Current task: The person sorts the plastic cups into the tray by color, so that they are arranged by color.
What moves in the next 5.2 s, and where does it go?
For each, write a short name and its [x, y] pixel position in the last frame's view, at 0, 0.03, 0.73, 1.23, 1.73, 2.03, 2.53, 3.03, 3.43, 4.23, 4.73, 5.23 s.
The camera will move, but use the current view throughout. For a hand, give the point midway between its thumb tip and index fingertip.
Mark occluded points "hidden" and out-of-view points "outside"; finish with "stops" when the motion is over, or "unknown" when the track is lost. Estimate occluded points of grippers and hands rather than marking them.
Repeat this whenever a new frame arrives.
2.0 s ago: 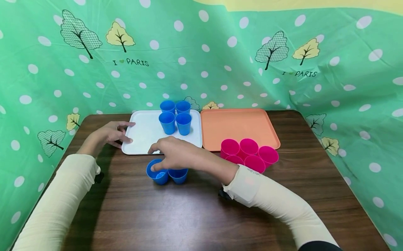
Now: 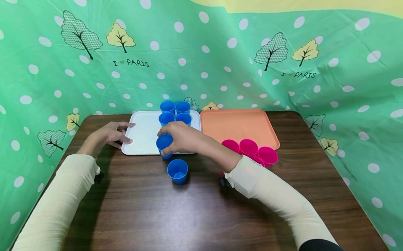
right hand: [164, 145] [164, 145] [162, 140] [163, 138] [163, 138] [166, 137] [168, 141] [168, 147] [168, 155] [171, 168] [172, 173] [177, 166]

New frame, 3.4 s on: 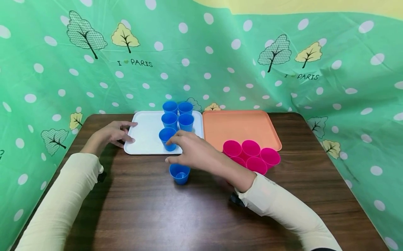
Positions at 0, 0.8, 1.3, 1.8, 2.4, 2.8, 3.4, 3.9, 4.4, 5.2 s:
blue plastic cup: [180, 173] [179, 171] [177, 171] [181, 164] [185, 149] [186, 142] [186, 139] stops
right hand: [171, 155] [174, 168] [175, 173] [180, 166] [186, 148] [187, 142] [187, 136] [187, 135] [188, 135] [199, 135]

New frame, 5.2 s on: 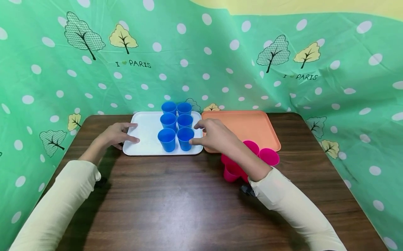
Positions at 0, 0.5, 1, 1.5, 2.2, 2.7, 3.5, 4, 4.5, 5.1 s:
left hand: [142, 132] [137, 127] [137, 128] [141, 137] [167, 151] [183, 154] [206, 149] [214, 146] [234, 161] [247, 170]
right hand: [198, 135] [218, 133] [248, 123] [272, 125] [281, 131] [277, 135] stops

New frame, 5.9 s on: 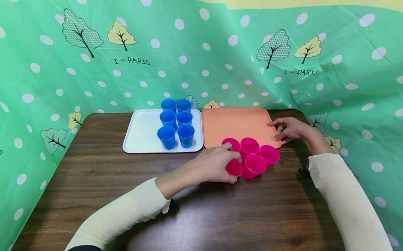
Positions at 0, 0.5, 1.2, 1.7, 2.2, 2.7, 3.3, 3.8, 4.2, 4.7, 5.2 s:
pink plastic cup: [233, 169] [228, 171] [216, 154] [214, 146] [215, 138] [218, 130] [224, 124] [228, 122] [232, 119] [233, 117] [234, 115]
left hand: [244, 174] [238, 174] [227, 155] [226, 146] [226, 138] [229, 129] [234, 122] [240, 117] [243, 113] [240, 115] [240, 118]

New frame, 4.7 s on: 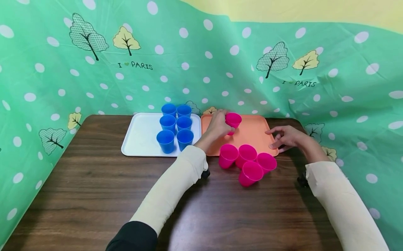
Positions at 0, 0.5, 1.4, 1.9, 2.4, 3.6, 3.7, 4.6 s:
left hand: [239, 122] [239, 125] [238, 120] [237, 121] [237, 121] [247, 148] [246, 150] [241, 157]

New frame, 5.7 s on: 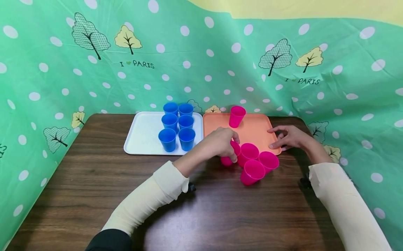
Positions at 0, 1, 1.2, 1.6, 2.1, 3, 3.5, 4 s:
pink plastic cup: [230, 154] [231, 134] [230, 131] [228, 126] [226, 121] [223, 115] stops
left hand: [243, 153] [241, 132] [241, 128] [239, 123] [236, 119] [230, 114] [228, 112] [229, 111]

